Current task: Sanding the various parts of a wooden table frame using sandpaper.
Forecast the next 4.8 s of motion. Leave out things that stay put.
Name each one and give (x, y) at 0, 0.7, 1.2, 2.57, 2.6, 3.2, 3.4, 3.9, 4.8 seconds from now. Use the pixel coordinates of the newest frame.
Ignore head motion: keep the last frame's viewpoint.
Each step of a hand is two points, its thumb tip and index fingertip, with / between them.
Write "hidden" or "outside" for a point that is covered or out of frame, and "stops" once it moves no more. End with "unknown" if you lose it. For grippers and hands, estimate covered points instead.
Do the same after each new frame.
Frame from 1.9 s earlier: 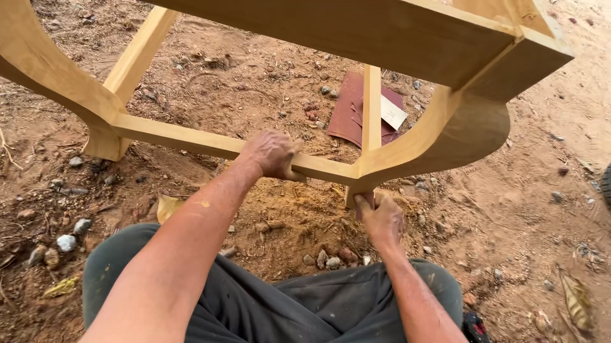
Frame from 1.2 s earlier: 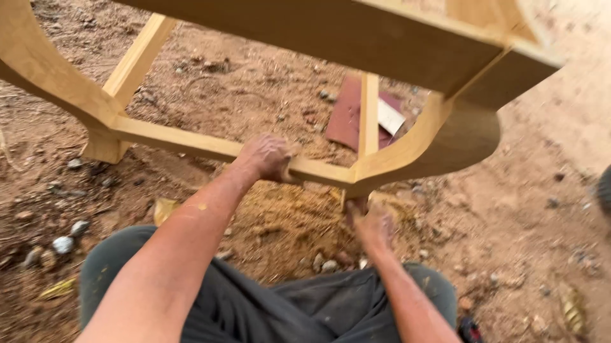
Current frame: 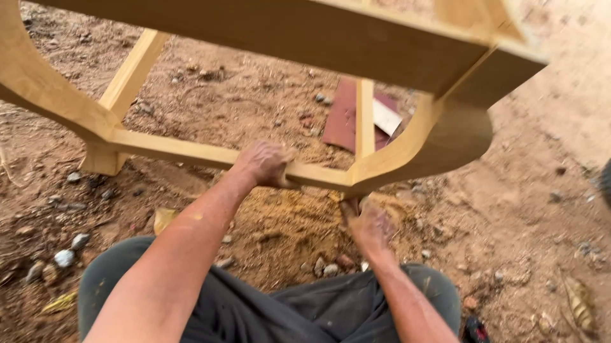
small folded reddish-brown sandpaper piece: hidden (369, 199) (366, 204) hidden hidden (376, 202) (375, 200) (371, 197) (381, 193)
right hand: (346, 205)/(355, 208) (352, 196)/(368, 198) (350, 202)/(366, 212) (353, 207)/(363, 206) (353, 207)/(365, 204) (361, 197)/(377, 206) (356, 209)/(364, 205) (353, 196)/(372, 203) (360, 189)/(381, 196)

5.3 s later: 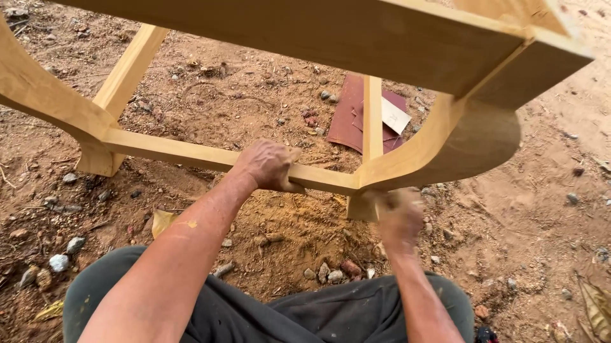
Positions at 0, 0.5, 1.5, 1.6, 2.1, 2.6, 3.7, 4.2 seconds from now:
small folded reddish-brown sandpaper piece: hidden hidden (400, 198) (404, 198) (395, 204) hidden (477, 203) (472, 198)
left hand: (302, 197)/(283, 166) (301, 196)/(284, 167) (301, 200)/(281, 167) (302, 197)/(281, 168) (303, 200)/(281, 171) (309, 191)/(289, 153) (385, 261)/(417, 220) (401, 259)/(416, 234)
right hand: (369, 195)/(384, 200) (384, 184)/(397, 178) (375, 189)/(394, 194) (381, 190)/(399, 194) (374, 198)/(395, 206) (379, 193)/(392, 204) (494, 197)/(480, 204) (488, 192)/(471, 197)

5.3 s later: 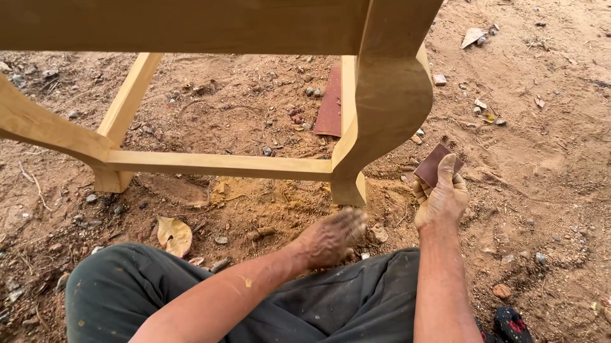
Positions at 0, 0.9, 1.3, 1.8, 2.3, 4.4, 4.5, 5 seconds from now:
small folded reddish-brown sandpaper piece: (437, 166) (423, 168) (421, 174) (382, 210) (295, 303) (369, 70) (285, 117) (311, 74)
left hand: (354, 253)/(366, 223) (341, 230)/(358, 207) (321, 223)/(342, 206) (296, 245)/(281, 235) (275, 303)/(290, 270) (213, 178)/(213, 175) (219, 183)/(219, 180) (227, 190)/(224, 181)
right hand: (451, 159)/(440, 169) (427, 161)/(423, 164) (420, 168)/(420, 170) (393, 192)/(392, 190) (299, 268)/(300, 249) (416, 93)/(410, 102) (318, 120)/(323, 116) (304, 124)/(315, 115)

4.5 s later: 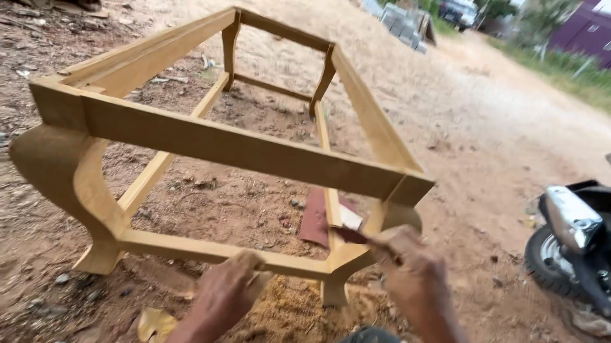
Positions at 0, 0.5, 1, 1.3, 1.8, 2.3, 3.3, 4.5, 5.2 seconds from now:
small folded reddish-brown sandpaper piece: (351, 234) (368, 212) (301, 295) (444, 259) (309, 312) (311, 300) (314, 275) (341, 307) (370, 212)
left hand: (261, 277)/(256, 275) (270, 285)/(263, 276) (285, 289)/(284, 274) (276, 277)/(272, 254) (286, 289)/(288, 290) (289, 293)/(284, 282) (294, 298)/(292, 285) (324, 333)/(327, 322) (375, 217)/(367, 215)
right hand: (378, 240)/(377, 238) (364, 241)/(365, 235) (335, 280)/(333, 272) (469, 246)/(460, 232) (332, 317)/(329, 300) (430, 207)/(423, 203) (327, 298)/(324, 283) (337, 317)/(344, 293) (341, 296)/(338, 283)

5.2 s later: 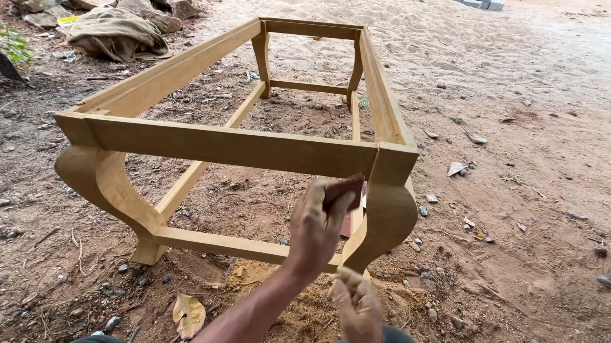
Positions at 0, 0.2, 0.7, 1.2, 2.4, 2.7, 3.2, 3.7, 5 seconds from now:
small folded reddish-brown sandpaper piece: (345, 193) (359, 166) (365, 162) (368, 161) (367, 168) (361, 184) (367, 155) (362, 170) (361, 171)
left hand: (349, 198)/(344, 197) (361, 167)/(354, 171) (366, 161)/(357, 162) (372, 159)/(359, 165) (369, 166)/(358, 172) (363, 176)/(356, 183) (369, 161)/(357, 172) (369, 163)/(358, 179) (364, 169)/(355, 183)
right hand: (339, 286)/(341, 273) (329, 290)/(326, 285) (324, 289)/(317, 291) (321, 288)/(315, 293) (331, 282)/(316, 289) (332, 282)/(318, 294) stops

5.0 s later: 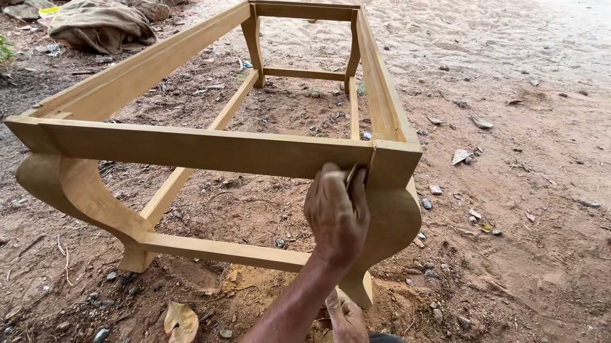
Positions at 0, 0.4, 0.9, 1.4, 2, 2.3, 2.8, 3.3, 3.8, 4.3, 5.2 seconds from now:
small folded reddish-brown sandpaper piece: (356, 176) (360, 163) (361, 157) (353, 187) (362, 160) (357, 175) (362, 165) (369, 144) (365, 150) (357, 182) (354, 186)
left hand: (360, 173)/(350, 190) (362, 165)/(353, 180) (363, 158)/(352, 175) (358, 178)/(349, 193) (366, 159)/(354, 171) (364, 167)/(352, 177) (364, 166)/(352, 178) (368, 153)/(356, 162) (364, 150)/(354, 158) (361, 177)/(350, 187) (360, 182)/(348, 194)

